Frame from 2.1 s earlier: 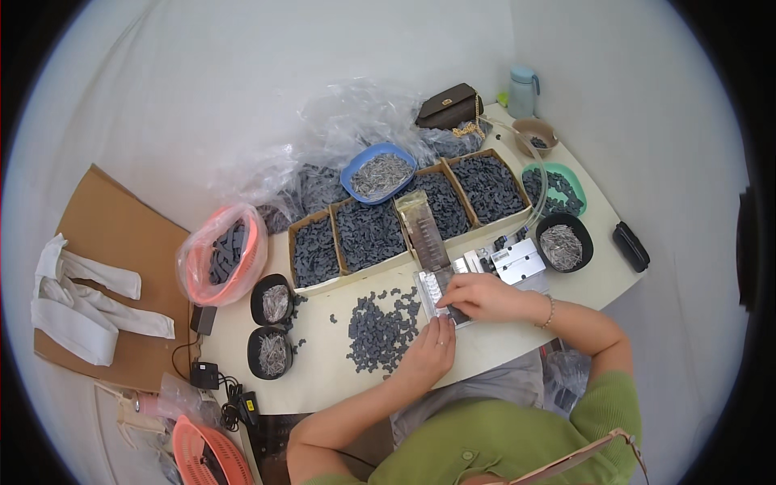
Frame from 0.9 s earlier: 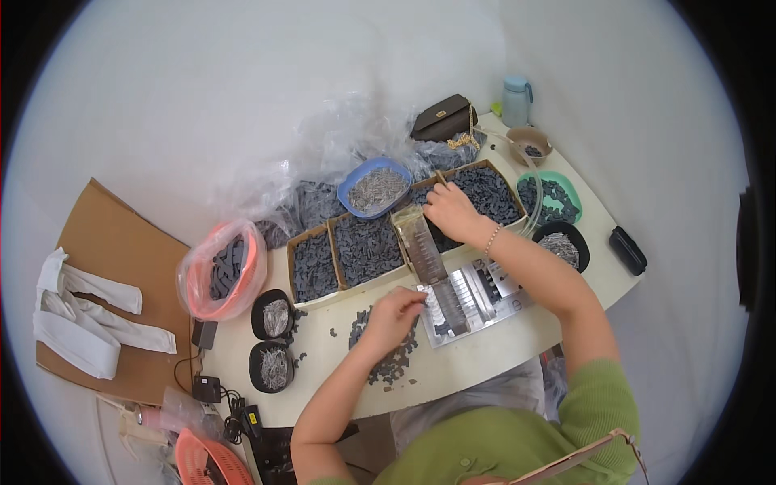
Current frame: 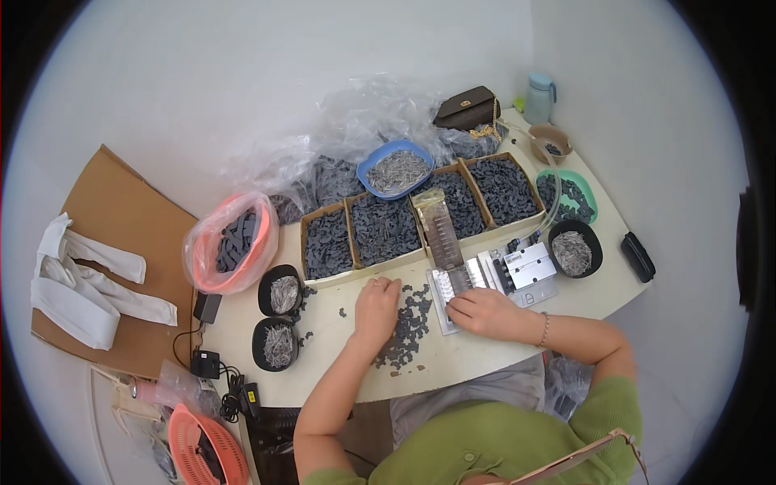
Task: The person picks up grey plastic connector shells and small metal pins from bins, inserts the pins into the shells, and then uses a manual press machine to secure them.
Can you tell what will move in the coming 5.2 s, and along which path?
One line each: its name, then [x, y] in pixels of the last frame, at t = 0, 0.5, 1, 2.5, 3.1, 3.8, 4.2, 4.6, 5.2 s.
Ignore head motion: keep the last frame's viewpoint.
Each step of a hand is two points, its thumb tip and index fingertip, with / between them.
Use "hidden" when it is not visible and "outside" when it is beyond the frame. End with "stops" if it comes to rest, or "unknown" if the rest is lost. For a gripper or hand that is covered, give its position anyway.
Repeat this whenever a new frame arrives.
left hand: [400, 294]/[402, 288] [446, 320]/[454, 304] [397, 305]/[398, 299] [389, 307]/[395, 298] [431, 285]/[432, 280] [445, 301]/[438, 288] [307, 325]/[299, 318] [274, 345]/[271, 345] [348, 324]/[346, 324]
right hand: [465, 320]/[454, 310] [441, 274]/[433, 272] [425, 281]/[421, 279] [417, 287]/[413, 285] [456, 306]/[450, 286] [566, 210]/[566, 202] [500, 245]/[497, 240] [453, 291]/[453, 286] [572, 258]/[573, 251]

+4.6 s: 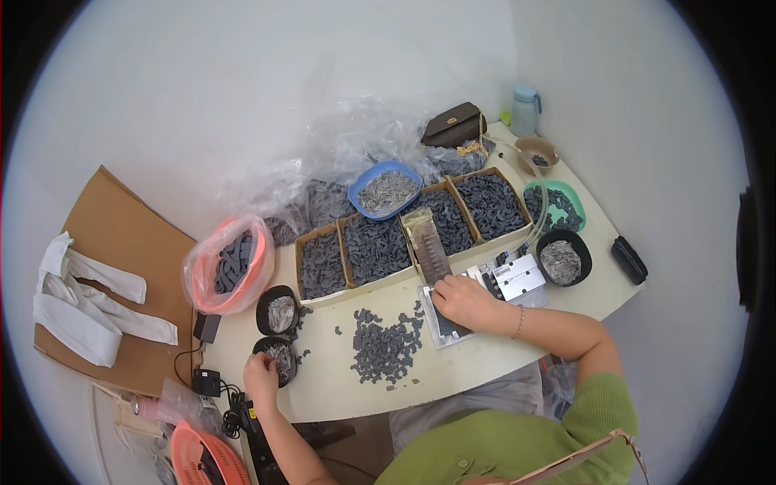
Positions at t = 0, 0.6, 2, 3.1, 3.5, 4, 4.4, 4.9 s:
left hand: [273, 363]/[269, 363] [344, 341]/[342, 342] [330, 308]/[314, 290] [271, 309]/[266, 310] [446, 323]/[444, 319] [436, 321]/[435, 307] [457, 331]/[439, 292] [458, 338]/[442, 298]
right hand: [445, 306]/[444, 301] [562, 267]/[563, 260] [471, 324]/[464, 320] [401, 201]/[405, 197] [403, 193]/[404, 190] [451, 297]/[449, 290] [461, 306]/[456, 291] [464, 308]/[452, 292]

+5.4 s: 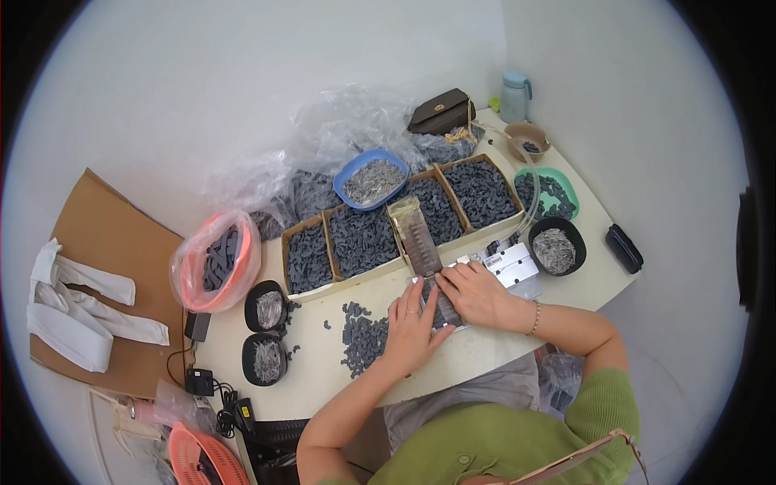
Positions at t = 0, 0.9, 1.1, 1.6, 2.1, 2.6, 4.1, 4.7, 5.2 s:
hinged metal press lid with taped end: [415, 236] [415, 236] [415, 236] [416, 240] [439, 298] [439, 296] [407, 236] stops
strip of joined grey plastic shells: [438, 306] [438, 306] [438, 306] [438, 306] hidden hidden [206, 266] hidden hidden
left hand: [450, 330]/[435, 289] [460, 342]/[438, 301] [454, 339]/[438, 299] [445, 341]/[443, 302] [404, 329]/[387, 298] [416, 336]/[413, 315] [228, 244]/[224, 237] [301, 253]/[305, 242] [435, 331]/[432, 324]
right hand: [454, 297]/[441, 274] [458, 312]/[447, 292] [457, 295]/[443, 279] [410, 217]/[402, 193] [461, 354]/[449, 337] [462, 346]/[445, 338] [483, 208]/[486, 201] [465, 263]/[466, 257] [453, 301]/[445, 295]

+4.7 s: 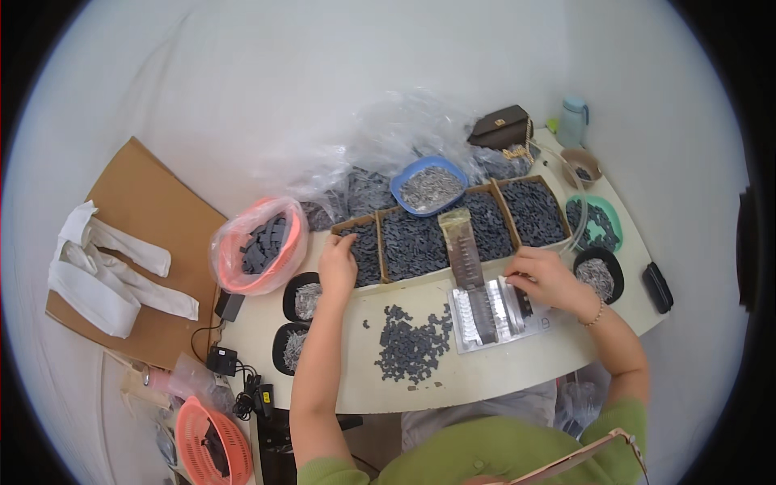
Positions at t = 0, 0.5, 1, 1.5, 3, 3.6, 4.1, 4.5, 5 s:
left hand: [348, 248]/[354, 238] [470, 344]/[469, 336] [466, 349]/[465, 342] [420, 247]/[420, 242] [383, 309]/[386, 301] [417, 317]/[420, 311] [458, 338]/[458, 328] [397, 310]/[397, 304] [436, 314]/[439, 307]
right hand: [511, 281]/[512, 275] [494, 317]/[487, 310] [479, 336]/[474, 329] [486, 349]/[472, 341] [479, 340]/[473, 330] [451, 307]/[448, 304] [473, 314]/[475, 306] [466, 331]/[462, 314] [457, 302]/[455, 296]

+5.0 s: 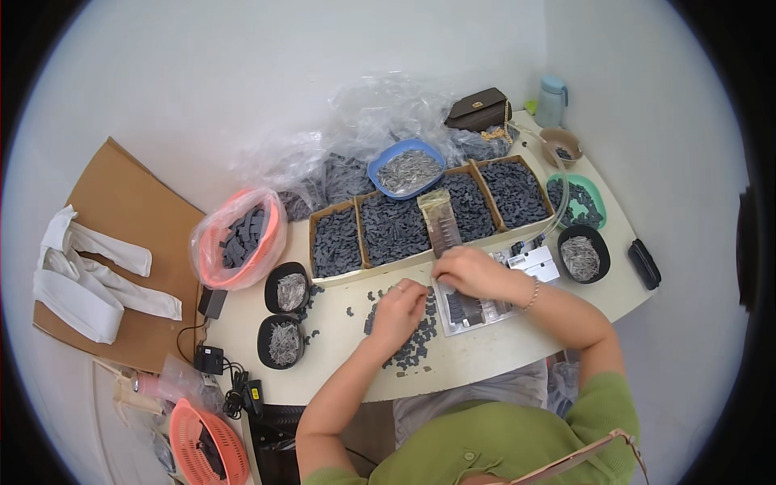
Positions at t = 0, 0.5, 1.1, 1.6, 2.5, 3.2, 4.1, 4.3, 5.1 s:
left hand: [421, 298]/[424, 291] [435, 317]/[444, 300] [419, 292]/[423, 286] [443, 303]/[450, 284] [277, 343]/[274, 341] [458, 318]/[459, 314] [405, 318]/[399, 300] [370, 305]/[363, 290] [292, 292]/[290, 291]
right hand: [442, 285]/[439, 279] [462, 296]/[456, 289] [573, 204]/[573, 198] [558, 210]/[555, 203] [483, 283]/[474, 269] [581, 259]/[584, 252] [475, 313]/[466, 308] [481, 320]/[471, 307] [417, 186]/[415, 181]

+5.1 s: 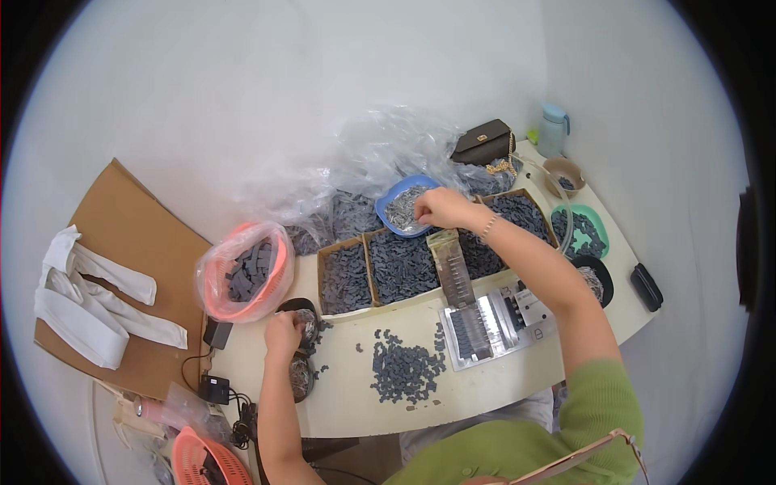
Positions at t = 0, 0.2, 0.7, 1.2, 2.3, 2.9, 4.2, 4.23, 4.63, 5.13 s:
hinged metal press lid with taped end: [451, 268] [451, 268] [451, 268] [451, 268] [451, 268] [451, 268] [452, 276] [454, 286] [467, 329] [465, 316]
left hand: [299, 326]/[297, 325] [292, 325]/[290, 325] [439, 339]/[439, 336] [468, 355]/[469, 336] [451, 335]/[466, 309] [455, 335]/[460, 309] [456, 361]/[446, 331] [450, 370]/[444, 345] [436, 379]/[434, 368] [448, 361]/[448, 348]
right hand: [424, 223]/[422, 217] [413, 232]/[410, 224] [418, 214]/[418, 215] [466, 301]/[468, 296] [484, 331]/[474, 312] [482, 352]/[473, 326] [446, 254]/[450, 242] [453, 273]/[455, 260] [487, 385]/[475, 375] [481, 315]/[478, 301]

